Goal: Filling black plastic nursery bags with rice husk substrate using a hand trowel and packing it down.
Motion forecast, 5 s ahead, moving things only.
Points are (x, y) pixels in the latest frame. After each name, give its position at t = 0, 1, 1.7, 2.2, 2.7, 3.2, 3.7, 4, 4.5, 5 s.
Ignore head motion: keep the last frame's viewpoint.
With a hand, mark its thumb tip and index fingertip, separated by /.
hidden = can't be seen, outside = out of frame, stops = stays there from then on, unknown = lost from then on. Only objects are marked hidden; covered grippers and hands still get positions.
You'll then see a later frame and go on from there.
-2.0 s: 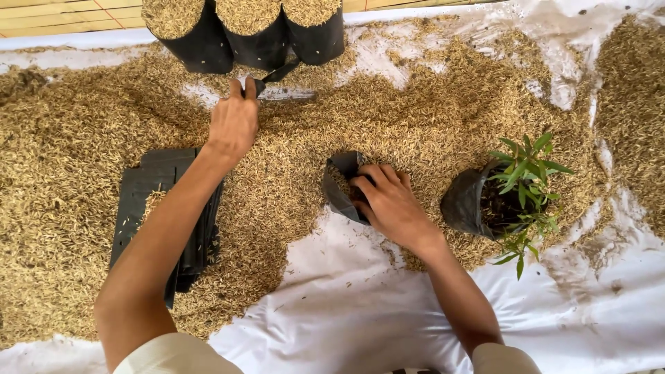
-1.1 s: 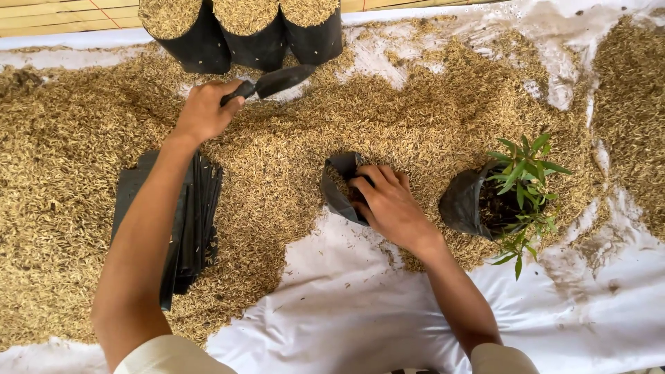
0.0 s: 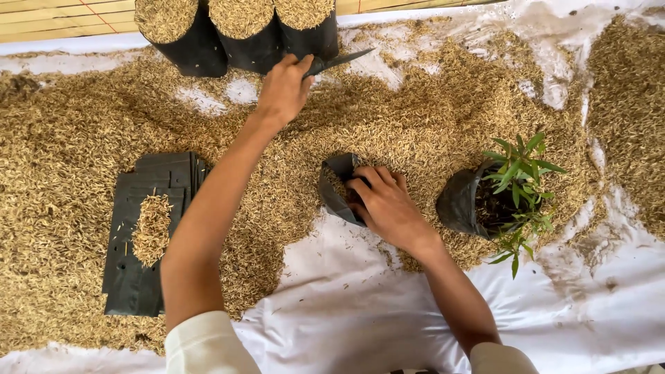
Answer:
dark hand trowel: (326, 63) (419, 102) (430, 140) (425, 150) (424, 162) (398, 155) (392, 142) (392, 141) (402, 146) (421, 156)
open black plastic nursery bag: (343, 188) (361, 202) (366, 196) (367, 195) (359, 191) stops
left hand: (311, 80)/(309, 55) (373, 142)/(379, 125) (338, 201)/(347, 204) (352, 175)/(362, 169) (326, 170)/(331, 155) (317, 169)/(321, 162) (320, 171)/(322, 167) (321, 174)/(321, 169) (324, 178)/(320, 171) (324, 178)/(331, 171)
right hand: (355, 209)/(349, 186) (411, 150)/(388, 131) (436, 162)/(437, 154) (430, 172)/(441, 141) (431, 189)/(443, 160) (409, 172)/(409, 152) (422, 157)/(407, 142) (404, 154)/(403, 137) (413, 154)/(415, 141) (440, 167)/(441, 144)

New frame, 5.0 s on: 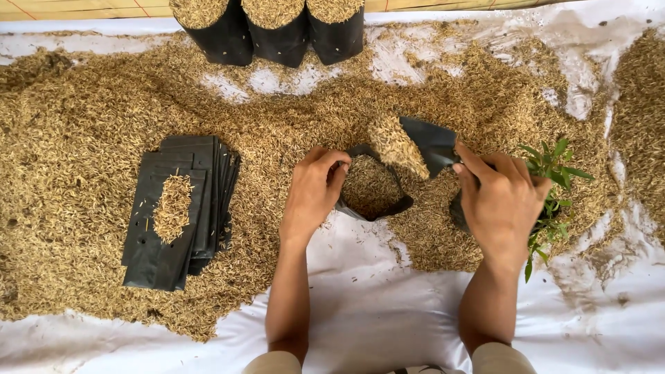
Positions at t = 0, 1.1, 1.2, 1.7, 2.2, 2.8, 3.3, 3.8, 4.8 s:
dark hand trowel: (441, 153) (408, 137) (403, 134) (395, 138) (400, 139) (429, 174) (451, 159) (411, 154) (381, 233)
open black plastic nursery bag: (371, 185) (368, 186) (368, 185) (367, 187) (367, 187) (368, 192) (365, 189) (368, 190) (317, 217)
left hand: (343, 168)/(350, 162) (332, 169)/(343, 157) (332, 169)/(343, 158) (334, 169)/(343, 157) (334, 169)/(347, 157) (334, 167)/(343, 154) (336, 170)/(337, 153) (354, 164)/(363, 158) (283, 170)/(294, 163)
right hand: (459, 165)/(462, 142) (435, 148)/(422, 134) (433, 155)/(416, 134) (414, 154)/(406, 138) (418, 153)/(414, 142) (461, 189)/(457, 171) (483, 176)/(485, 156) (431, 169)/(433, 152) (395, 254)/(399, 229)

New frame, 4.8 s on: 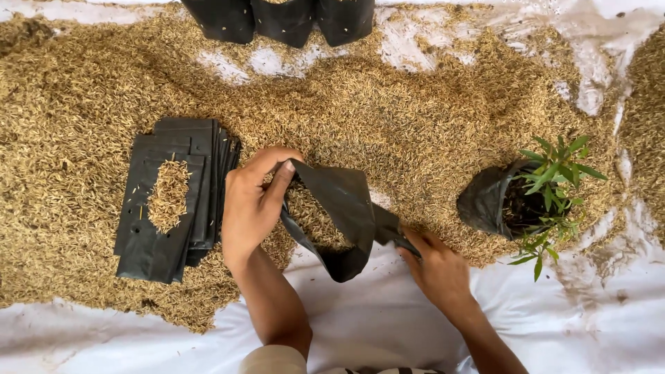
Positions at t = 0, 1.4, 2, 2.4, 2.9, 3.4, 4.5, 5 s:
dark hand trowel: (387, 229) (414, 138) (425, 120) (432, 119) (446, 164) (467, 135) (391, 127) (423, 126)
open black plastic nursery bag: (327, 216) (389, 186) (386, 181) (382, 180) (380, 189) (378, 181) stops
left hand: (291, 164)/(303, 157) (371, 168)/(385, 172) (366, 162)/(374, 150) (348, 170)/(348, 154) (344, 151)/(349, 147) (343, 152)/(350, 147) (350, 156)/(353, 152) (351, 155)/(351, 151)
right hand: (400, 251)/(404, 225) (435, 156)/(444, 139) (467, 138)/(471, 133) (488, 146)/(499, 145) (520, 159)/(547, 169) (514, 156)/(542, 169) (429, 130)/(445, 128) (500, 133)/(506, 132)

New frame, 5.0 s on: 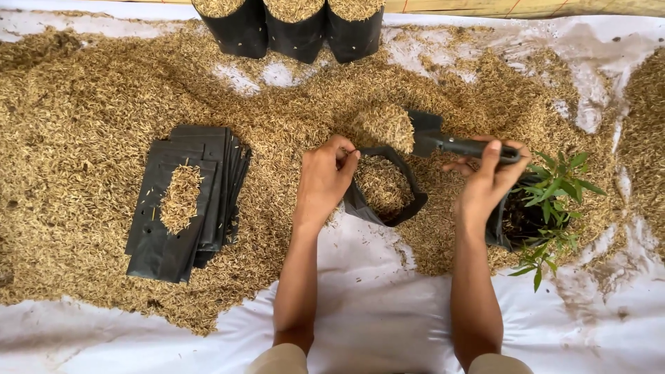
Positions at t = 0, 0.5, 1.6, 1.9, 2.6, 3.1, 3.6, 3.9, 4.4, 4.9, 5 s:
dark hand trowel: (426, 136) (453, 167) (421, 195) (482, 160) (473, 174) (445, 174) (435, 181) (444, 179) (443, 196) (426, 220) (416, 216)
left hand: (357, 161)/(356, 158) (353, 153)/(357, 149) (366, 154)/(374, 141) (372, 147)/(376, 138) (365, 155)/(368, 151) (364, 151)/(368, 149) stops
right hand: (499, 144)/(505, 143) (530, 184)/(554, 192) (432, 214)/(423, 185) (474, 163)/(475, 160) (463, 162)/(471, 156) (438, 170)/(439, 176) (430, 172)/(438, 179) (435, 174)/(436, 179) (427, 190)/(422, 192) (413, 215)/(414, 222) (412, 214)/(414, 220)

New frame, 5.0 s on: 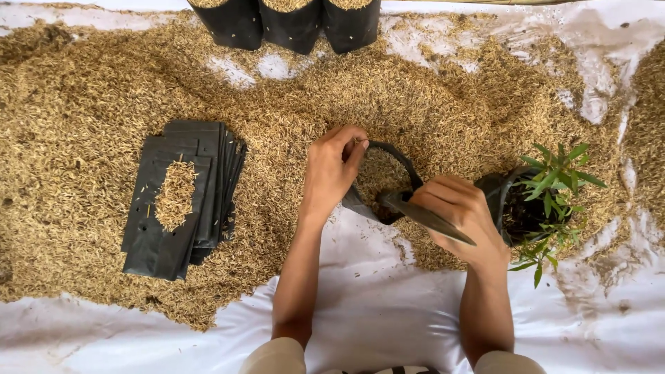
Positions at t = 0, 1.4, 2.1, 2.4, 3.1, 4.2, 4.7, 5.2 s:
dark hand trowel: (416, 212) (419, 159) (455, 48) (414, 56) (393, 30) (324, 68) (376, 64) (427, 83)
right hand: (411, 210)/(413, 215) (394, 166)/(401, 150) (469, 74)/(475, 40) (442, 73)/(425, 60) (415, 35)/(409, 12) (354, 81)/(330, 65) (392, 71)/(396, 63) (439, 91)/(441, 80)

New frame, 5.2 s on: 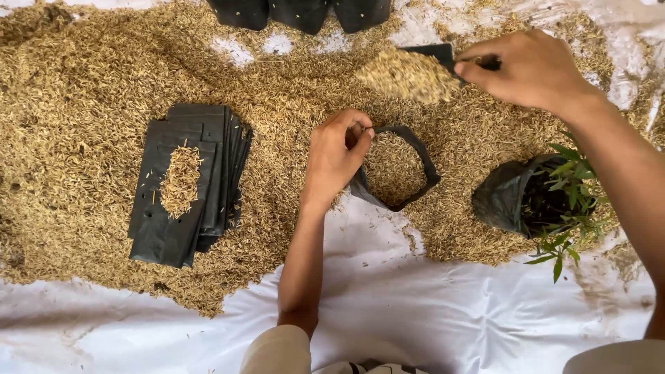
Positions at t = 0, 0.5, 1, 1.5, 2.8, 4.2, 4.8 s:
dark hand trowel: (441, 62) (450, 149) (499, 127) (502, 31) (483, 56) (505, 41) (390, 54)
left hand: (365, 134)/(372, 126) (365, 132)/(372, 127) (368, 132)/(372, 126) (369, 131)/(374, 127) (352, 110)/(377, 109) (364, 118)/(400, 123) (348, 116)/(393, 118)
right hand: (454, 71)/(457, 59) (469, 157)/(466, 141) (520, 125)/(521, 109) (513, 37)/(526, 43) (495, 57)/(506, 51) (516, 41)/(555, 55) (397, 64)/(406, 67)

